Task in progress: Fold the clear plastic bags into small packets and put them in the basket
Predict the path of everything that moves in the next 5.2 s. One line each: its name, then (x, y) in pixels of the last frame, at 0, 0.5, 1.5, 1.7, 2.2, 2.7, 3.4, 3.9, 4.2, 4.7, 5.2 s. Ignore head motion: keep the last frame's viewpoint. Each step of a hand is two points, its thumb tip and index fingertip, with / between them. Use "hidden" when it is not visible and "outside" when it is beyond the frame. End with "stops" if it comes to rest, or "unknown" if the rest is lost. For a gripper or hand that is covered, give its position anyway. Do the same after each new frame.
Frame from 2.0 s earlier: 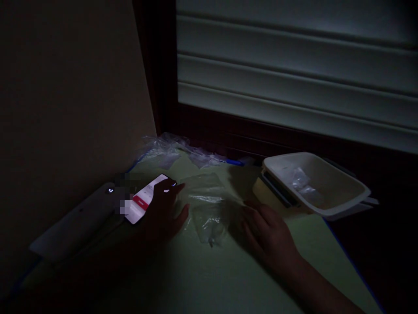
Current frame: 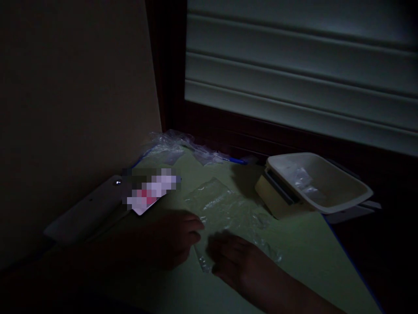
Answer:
clear plastic glove-shaped bag: (223, 225) (224, 221) (228, 222) (226, 224) (224, 224) (223, 231) (225, 233) stops
left hand: (191, 243)/(199, 246) (197, 245)/(197, 246) (200, 235)/(208, 235) (199, 231)/(208, 231) (202, 240)/(201, 240) (199, 237)/(199, 233) (204, 254)/(209, 247) (203, 252)/(205, 251) (203, 253)/(204, 251) (202, 251)/(203, 251) (208, 285)/(217, 263)
right hand: (212, 267)/(207, 258) (214, 258)/(207, 255) (217, 243)/(210, 232) (220, 236)/(219, 220) (217, 245)/(205, 238) (221, 248)/(209, 237) (230, 273)/(216, 264) (218, 288)/(215, 277) (214, 293)/(210, 279) (233, 233)/(235, 242) (234, 248)/(227, 242)

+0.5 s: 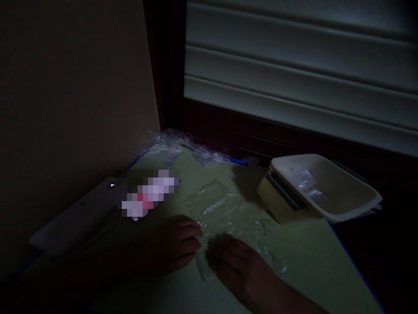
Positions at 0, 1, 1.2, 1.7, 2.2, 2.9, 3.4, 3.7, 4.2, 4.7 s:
clear plastic glove-shaped bag: (225, 227) (229, 228) (227, 230) (225, 230) (224, 237) (226, 240) stops
left hand: (196, 253)/(196, 254) (200, 243)/(208, 242) (199, 239)/(209, 238) (201, 247)/(201, 247) (199, 244)/(198, 239) (204, 263)/(209, 255) (202, 261)/(204, 259) (203, 262)/(204, 259) (202, 259)/(203, 259) (208, 298)/(218, 272)
right hand: (214, 268)/(206, 264) (217, 251)/(210, 239) (221, 244)/(220, 226) (218, 253)/(205, 245) (222, 256)/(209, 244) (231, 284)/(216, 274) (219, 302)/(216, 289) (214, 307)/(210, 291) (235, 240)/(237, 251) (235, 256)/(228, 249)

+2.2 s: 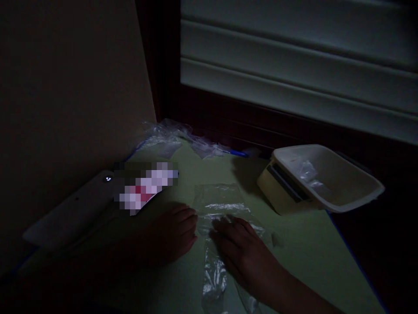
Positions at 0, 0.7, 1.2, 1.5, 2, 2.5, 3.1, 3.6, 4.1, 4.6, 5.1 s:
clear plastic glove-shaped bag: (223, 229) (226, 231) (226, 231) (228, 232) (228, 232) (226, 233) (231, 235) (233, 235) (233, 233) (233, 235) (235, 238)
left hand: (198, 236)/(198, 231) (204, 254)/(209, 247) (202, 252)/(204, 250) (203, 253)/(204, 250) (201, 250)/(203, 250) (209, 288)/(218, 263) (210, 264)/(214, 246) (208, 272)/(216, 265) stops
right hand: (222, 247)/(209, 235) (231, 273)/(216, 264) (219, 291)/(216, 279) (214, 295)/(210, 281) (235, 232)/(237, 242) (235, 247)/(228, 240) (239, 256)/(226, 244) (236, 304)/(227, 294) (237, 288)/(230, 295) (244, 308)/(231, 289) outside

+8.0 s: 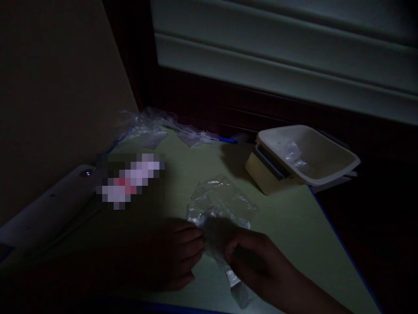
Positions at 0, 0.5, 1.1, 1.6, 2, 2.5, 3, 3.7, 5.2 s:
clear plastic glove-shaped bag: (220, 222) (220, 224) (220, 222) (220, 219) (221, 219) (221, 218) (220, 217) (219, 214) (207, 220)
left hand: (196, 276)/(202, 256) (197, 277)/(204, 259) (199, 268)/(201, 250) (199, 269)/(200, 254) (198, 271)/(203, 253) (199, 274)/(204, 254) (202, 272)/(211, 260) (201, 273)/(211, 257) (185, 187)/(190, 185)
right hand: (231, 256)/(228, 265) (224, 228)/(217, 219) (220, 231)/(213, 230) (236, 274)/(219, 278) (219, 291)/(216, 288) (227, 246)/(217, 250) (219, 236)/(211, 218) (222, 249)/(209, 253) (225, 190)/(226, 188)

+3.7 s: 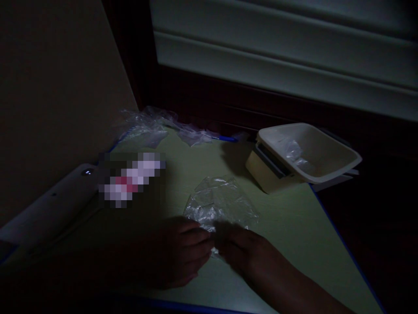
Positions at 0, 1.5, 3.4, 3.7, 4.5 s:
clear plastic glove-shaped bag: (219, 212) (207, 218) (212, 223) stops
left hand: (201, 270)/(212, 255) (186, 186)/(190, 184) (189, 190)/(187, 192) (185, 190)/(186, 193) (177, 193)/(186, 196)
right hand: (222, 247)/(209, 251) (226, 189)/(227, 187) (230, 195)/(232, 197) (233, 196)/(231, 198) (239, 199)/(227, 196)

